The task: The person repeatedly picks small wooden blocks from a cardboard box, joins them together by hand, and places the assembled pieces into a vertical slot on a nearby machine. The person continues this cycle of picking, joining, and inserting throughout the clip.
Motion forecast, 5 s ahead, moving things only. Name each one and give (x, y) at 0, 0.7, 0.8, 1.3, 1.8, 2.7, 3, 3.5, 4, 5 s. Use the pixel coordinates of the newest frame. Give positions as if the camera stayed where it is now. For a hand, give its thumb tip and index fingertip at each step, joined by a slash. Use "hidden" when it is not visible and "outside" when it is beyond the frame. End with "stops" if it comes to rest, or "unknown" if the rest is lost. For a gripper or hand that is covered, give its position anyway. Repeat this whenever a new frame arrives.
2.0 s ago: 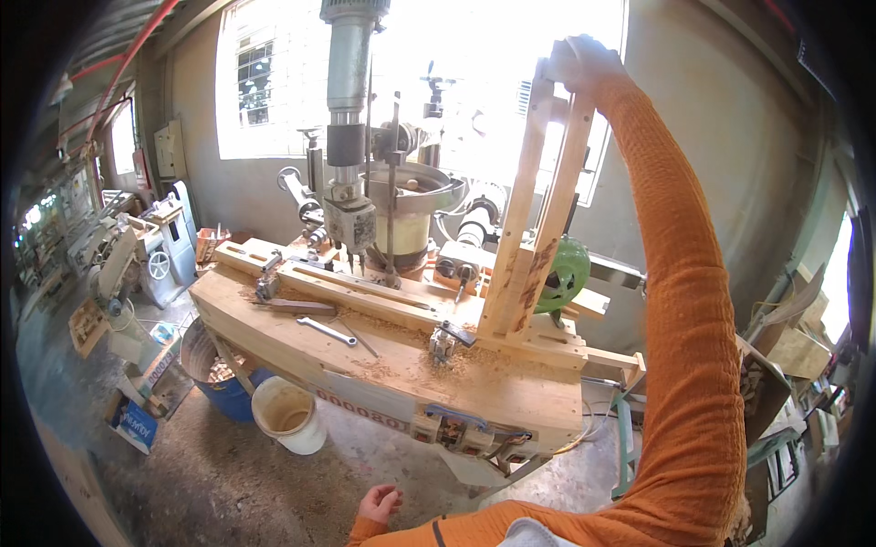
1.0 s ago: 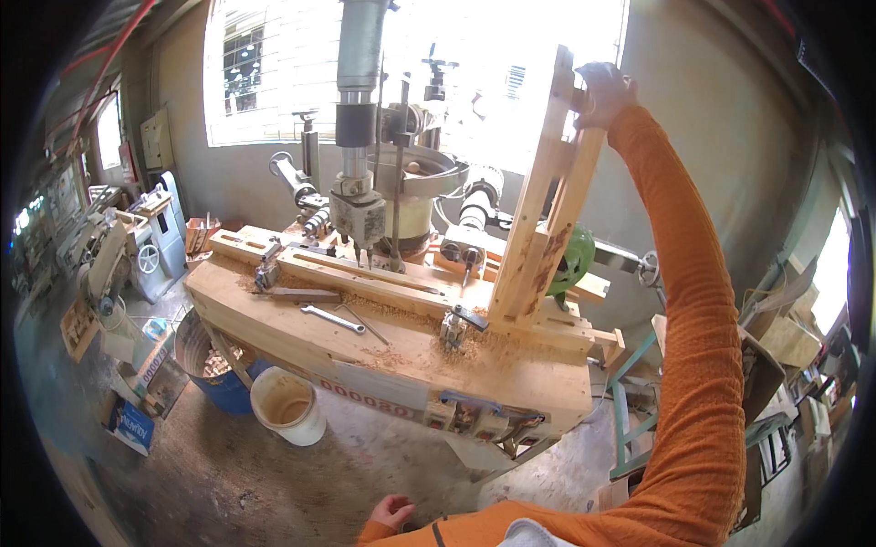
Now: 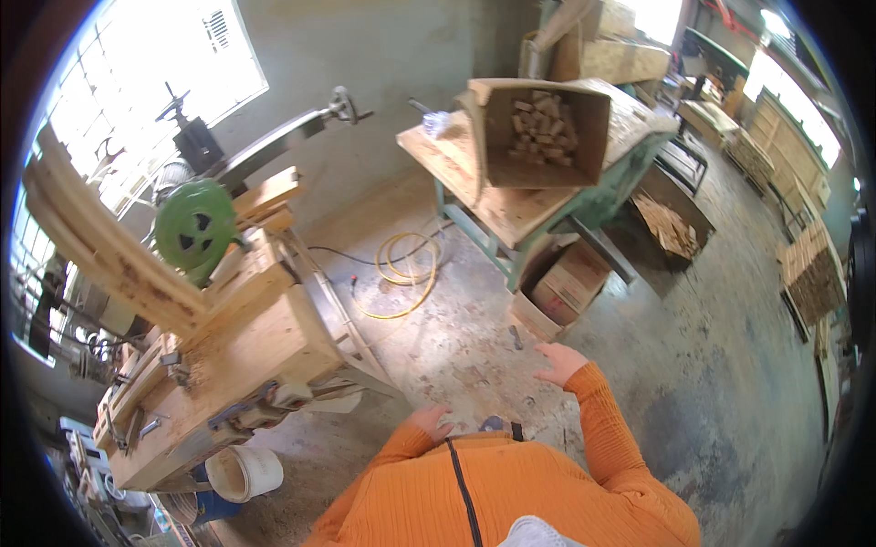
second stack of small wooden blocks: hidden hidden hidden hidden (543, 141) (546, 209) (552, 215) (538, 217) (541, 221) (532, 218)
left hand: (453, 424)/(450, 410) (532, 367)/(534, 356) (535, 345)/(537, 334) (517, 264)/(520, 264) (533, 221)/(537, 225) (552, 217)/(542, 202) (549, 222)/(546, 202) (543, 224)/(536, 215) (544, 225)/(538, 207) (532, 227)/(523, 222)
right hand: (533, 377)/(537, 349) (579, 295)/(584, 279) (573, 251)/(581, 237) (526, 166)/(535, 140) (549, 138)/(540, 140) (556, 217)/(552, 201) (558, 220)/(554, 202) (555, 223)/(550, 210) (552, 225)/(548, 207) (551, 217)/(543, 204)

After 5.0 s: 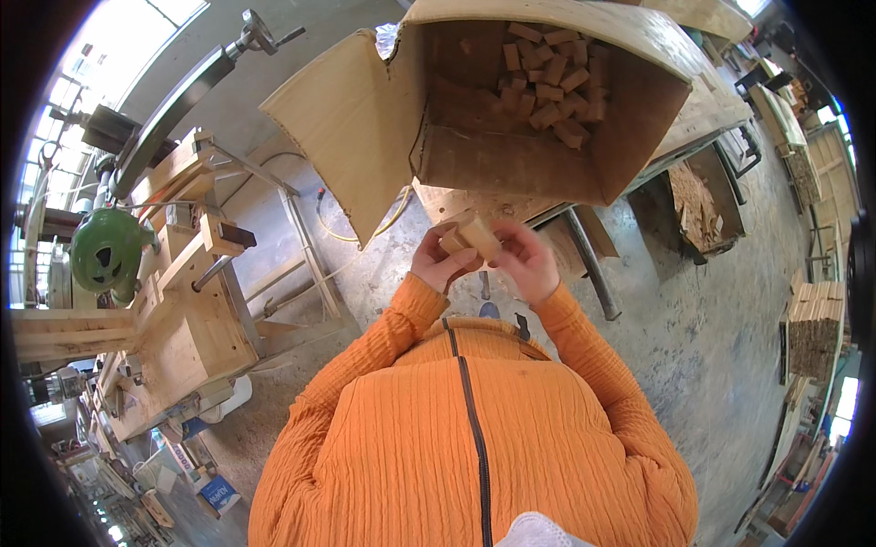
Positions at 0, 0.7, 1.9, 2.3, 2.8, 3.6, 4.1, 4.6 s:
second stack of small wooden blocks: (469, 238) (475, 251) (432, 247) (401, 274) (446, 237) (437, 338) (328, 447) (309, 487)
left hand: (466, 252)/(462, 229) (476, 268)/(472, 233) (437, 258)/(432, 237) (406, 279)/(401, 260) (446, 248)/(441, 226) (448, 334)/(431, 321) (334, 442)/(327, 437) (310, 491)/(307, 479)
right hand: (496, 252)/(493, 220) (490, 266)/(491, 238) (489, 148)/(496, 130) (495, 99)/(495, 89) (480, 247)/(474, 212) (454, 330)/(447, 310) (356, 450)/(322, 434) (330, 493)/(293, 480)

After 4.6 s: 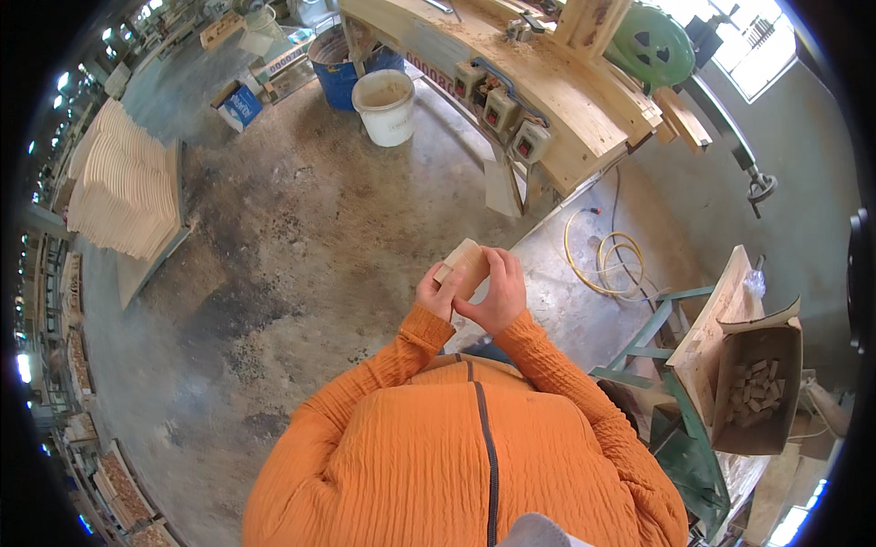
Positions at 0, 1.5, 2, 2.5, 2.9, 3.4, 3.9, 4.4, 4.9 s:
left hand: (458, 266)/(460, 259) (414, 138)/(424, 150) (427, 128)/(432, 138) (440, 151)/(443, 162) (469, 219)/(461, 224) (534, 363)/(538, 360) (599, 384)/(596, 381) (637, 385)/(636, 383) (663, 384)/(658, 387)

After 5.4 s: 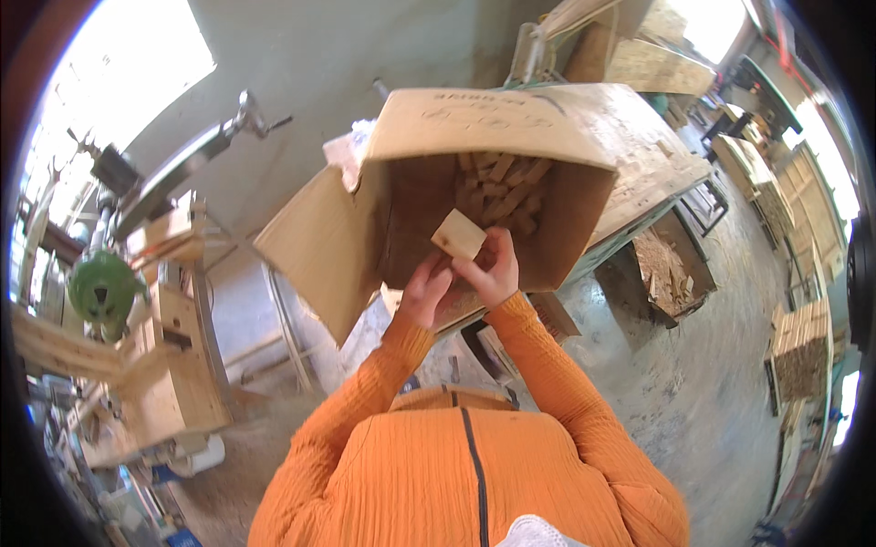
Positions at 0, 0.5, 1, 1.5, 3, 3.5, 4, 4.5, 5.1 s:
third stack of small wooden blocks: (458, 235) (461, 300) (458, 311) (452, 316) (437, 304) (433, 309) (412, 319) (467, 363) (434, 447)
left hand: (440, 275)/(440, 258) (463, 307)/(462, 277) (457, 317)/(457, 290) (461, 330)/(456, 300) (447, 318)/(437, 293) (444, 319)/(435, 294) (424, 329)/(413, 307) (470, 373)/(458, 351) (437, 450)/(422, 442)
right hand: (461, 256)/(478, 233) (474, 318)/(474, 285) (470, 318)/(474, 296) (471, 323)/(472, 301) (461, 319)/(467, 294) (468, 290)/(473, 272) (499, 226)/(509, 208) (487, 366)/(481, 342) (453, 445)/(428, 432)

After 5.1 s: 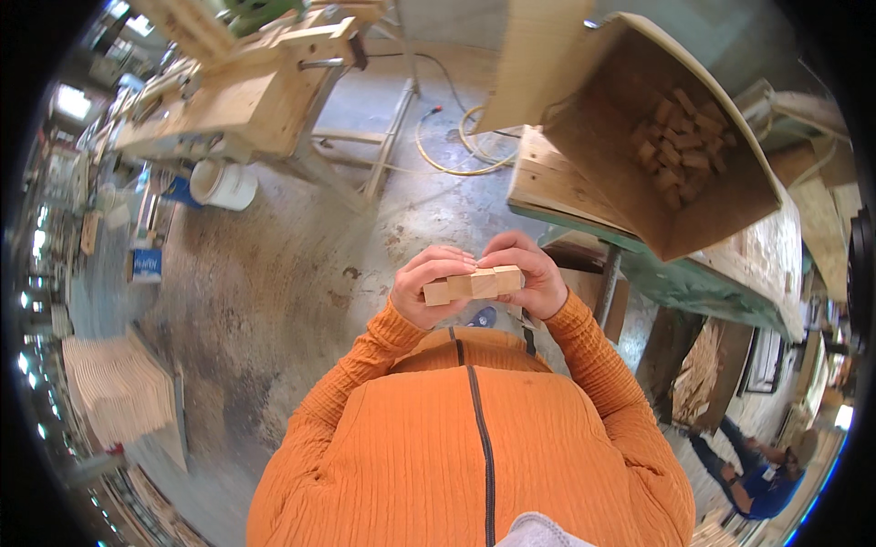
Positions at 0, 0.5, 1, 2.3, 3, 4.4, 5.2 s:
third stack of small wooden blocks: (472, 284) (329, 335) (263, 360) (217, 255) (196, 273) (173, 311) (177, 311)
left hand: (470, 291)/(470, 268) (335, 346)/(314, 328) (268, 374)/(247, 360) (223, 263)/(212, 249) (199, 283)/(203, 269) (176, 314)/(167, 305) (181, 316)/(178, 306)
right hand: (487, 300)/(481, 266) (349, 343)/(331, 320) (280, 360)/(265, 347) (228, 260)/(217, 244) (199, 279)/(201, 268) (182, 311)/(170, 300) (183, 314)/(173, 294)

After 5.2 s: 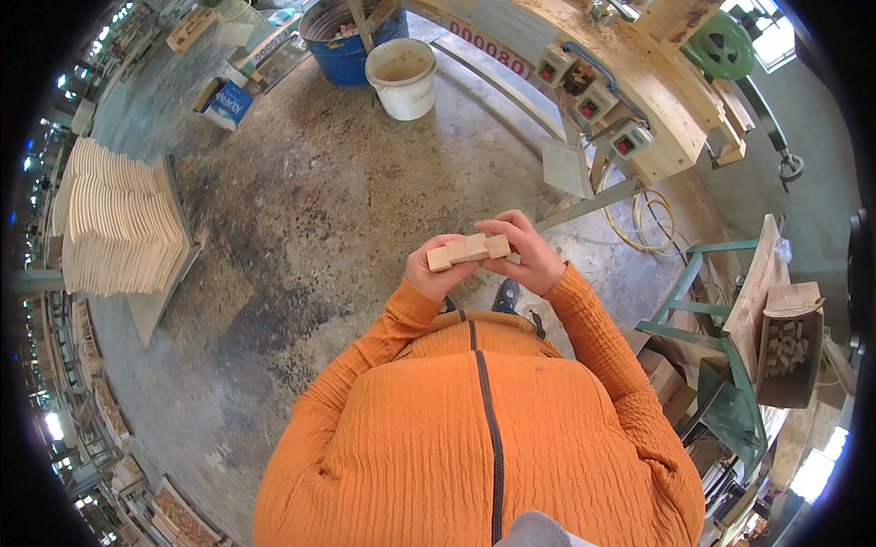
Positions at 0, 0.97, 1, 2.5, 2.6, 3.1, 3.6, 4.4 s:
third stack of small wooden blocks: (467, 252) (449, 239) (448, 239) (470, 156) (491, 96) hidden hidden hidden
left hand: (473, 264)/(469, 243) (451, 242)/(445, 235) (449, 241)/(444, 235) (452, 112)/(492, 128) (455, 98)/(488, 114) (429, 114)/(436, 124) (442, 121)/(445, 126) (464, 120)/(467, 125)
right hand: (488, 266)/(483, 226) (460, 256)/(475, 208) (457, 261)/(471, 208) (479, 174)/(474, 108) (506, 123)/(509, 60) unknown

